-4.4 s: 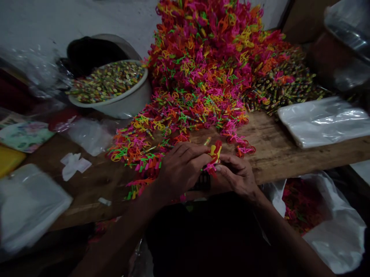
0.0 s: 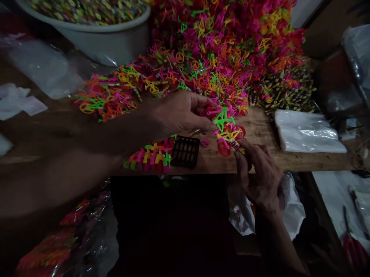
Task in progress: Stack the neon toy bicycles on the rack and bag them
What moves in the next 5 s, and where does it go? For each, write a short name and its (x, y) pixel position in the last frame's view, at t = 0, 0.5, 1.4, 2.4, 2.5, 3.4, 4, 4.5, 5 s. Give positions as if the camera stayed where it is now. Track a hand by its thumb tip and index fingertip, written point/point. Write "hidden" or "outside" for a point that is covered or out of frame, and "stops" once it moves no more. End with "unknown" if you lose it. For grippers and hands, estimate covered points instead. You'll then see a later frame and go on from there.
green toy bicycle with red wheels: (223, 119) (236, 127) hidden hidden hidden hidden hidden (230, 128) (230, 126)
yellow toy bicycle with red wheels: (229, 137) (240, 139) (236, 133) (233, 128) (233, 127) (235, 125) (236, 120) (231, 110) (231, 106)
left hand: (216, 126)/(220, 116) (234, 134)/(229, 130) (229, 131)/(229, 126) (223, 124)/(218, 128) (226, 127)/(220, 127) (228, 118)/(222, 113) (234, 119)/(221, 123) (222, 115)/(216, 125) (220, 110)/(217, 118)
right hand: (236, 153)/(231, 143) (254, 145)/(250, 147) (249, 134)/(244, 139) (257, 124)/(244, 123) (260, 123)/(246, 123) (264, 108)/(249, 120) (247, 95)/(256, 117) (231, 88)/(242, 111) (232, 86)/(243, 107)

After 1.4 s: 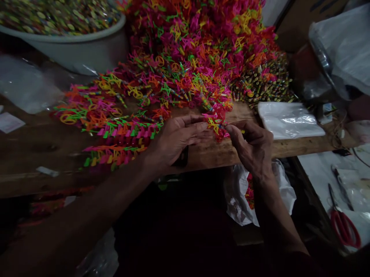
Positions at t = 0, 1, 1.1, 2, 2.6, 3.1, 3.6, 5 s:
yellow toy bicycle with red wheels: (216, 125) (212, 121) (212, 120) (213, 118) (215, 113) (209, 105) (209, 101) (213, 137)
left hand: (210, 125)/(209, 120) (202, 119)/(199, 123) (205, 121)/(200, 122) (204, 112)/(202, 109) (211, 112)/(202, 119) (200, 110)/(199, 121) (197, 106)/(199, 115) (197, 143)/(203, 137)
right hand: (226, 125)/(225, 130) (231, 114)/(222, 115) (233, 112)/(224, 115) (234, 98)/(226, 112) (221, 89)/(231, 108) (206, 84)/(219, 105) (207, 82)/(220, 101) (221, 133)/(223, 136)

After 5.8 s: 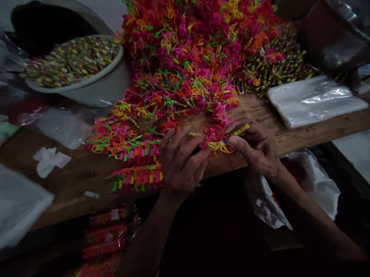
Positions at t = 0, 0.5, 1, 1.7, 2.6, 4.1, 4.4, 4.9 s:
green toy bicycle with red wheels: hidden hidden (212, 137) (211, 145) (216, 149) (210, 129) (212, 130) hidden
yellow toy bicycle with red wheels: (217, 145) (212, 137) (216, 123) (211, 135) (210, 137) (209, 122) (212, 120) (212, 123)
left hand: (202, 154)/(211, 152) (200, 146)/(204, 143) (202, 132)/(202, 130) (205, 137)/(201, 135) (209, 138)/(211, 140) (204, 131)/(203, 128) (207, 131)/(206, 128) (208, 134)/(208, 134)
right hand: (225, 140)/(224, 138) (205, 129)/(216, 131) (211, 114)/(214, 111) (215, 142)/(210, 136) (218, 142)/(213, 144) (217, 128)/(215, 127) (214, 127)/(215, 129) (218, 129)/(213, 126)

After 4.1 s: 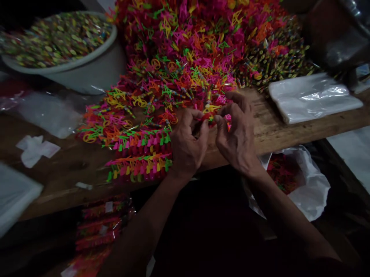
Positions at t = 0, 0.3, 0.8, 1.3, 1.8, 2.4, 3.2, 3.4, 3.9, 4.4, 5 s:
green toy bicycle with red wheels: (210, 120) (212, 122) hidden hidden hidden hidden (207, 138) (209, 143) (211, 153) stops
yellow toy bicycle with red wheels: (210, 112) (213, 111) (213, 114) (213, 112) (212, 110) (212, 115) (212, 122) (217, 129) (218, 136) stops
left hand: (205, 122)/(203, 119) (207, 122)/(206, 119) (208, 126)/(208, 126) (205, 123)/(204, 126) (206, 121)/(204, 123) (205, 123)/(205, 126) (206, 131)/(205, 130) unknown
right hand: (218, 120)/(216, 118) (215, 118)/(215, 120) (218, 121)/(213, 118) (215, 116)/(207, 117) (213, 118)/(209, 117) (211, 116)/(208, 116) (223, 129)/(215, 106) (215, 137)/(213, 108) (218, 141)/(210, 126) (218, 144)/(208, 121) (218, 138)/(207, 116)

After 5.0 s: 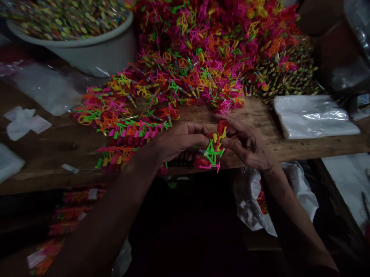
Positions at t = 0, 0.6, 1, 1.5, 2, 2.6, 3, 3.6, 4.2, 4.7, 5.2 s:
green toy bicycle with red wheels: (212, 155) (209, 157) (205, 157) (201, 156) (200, 126) (215, 124) (216, 143) (224, 161) (197, 163) (188, 155) (178, 159)
left hand: (213, 146)/(211, 142) (210, 148)/(209, 144) (212, 145)/(207, 142) (209, 146)/(205, 141) (196, 123)/(190, 121) (210, 127)/(207, 127) (209, 142)/(210, 143) (221, 168)/(221, 166) (162, 128)/(169, 115) (167, 132)/(174, 123) (164, 130)/(171, 118)
right hand: (218, 142)/(211, 118) (218, 142)/(212, 120) (221, 141)/(212, 121) (221, 143)/(208, 125) (225, 142)/(230, 125) (214, 149)/(210, 142) (208, 161)/(206, 160) (223, 177)/(222, 170) (192, 167)/(190, 166) (183, 160)/(186, 166) (178, 162)/(175, 166)

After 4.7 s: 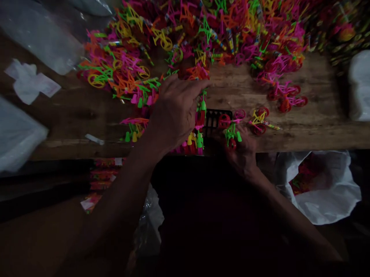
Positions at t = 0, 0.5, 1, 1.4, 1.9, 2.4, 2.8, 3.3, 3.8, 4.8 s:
green toy bicycle with red wheels: (231, 132) (218, 136) (209, 141) stops
yellow toy bicycle with red wheels: (259, 120) (259, 120) (259, 120) (259, 120) (256, 120) (239, 113) (219, 109) (241, 117) (215, 108) hidden
left hand: (206, 100)/(213, 87) (204, 96)/(212, 79) (212, 92)/(215, 76) (214, 127)/(226, 99) (222, 119)/(219, 90) (212, 98)/(214, 74) (206, 99)/(217, 89) (205, 97)/(213, 85) (205, 97)/(210, 91) (216, 96)/(214, 91)
right hand: (220, 138)/(221, 145) (213, 140)/(208, 144) (212, 142)/(204, 142) (208, 140)/(203, 143) (270, 129)/(264, 122) (240, 130)/(237, 125) (222, 122)/(217, 115) (232, 124)/(232, 123) (215, 113)/(207, 114) (285, 92)/(278, 96)

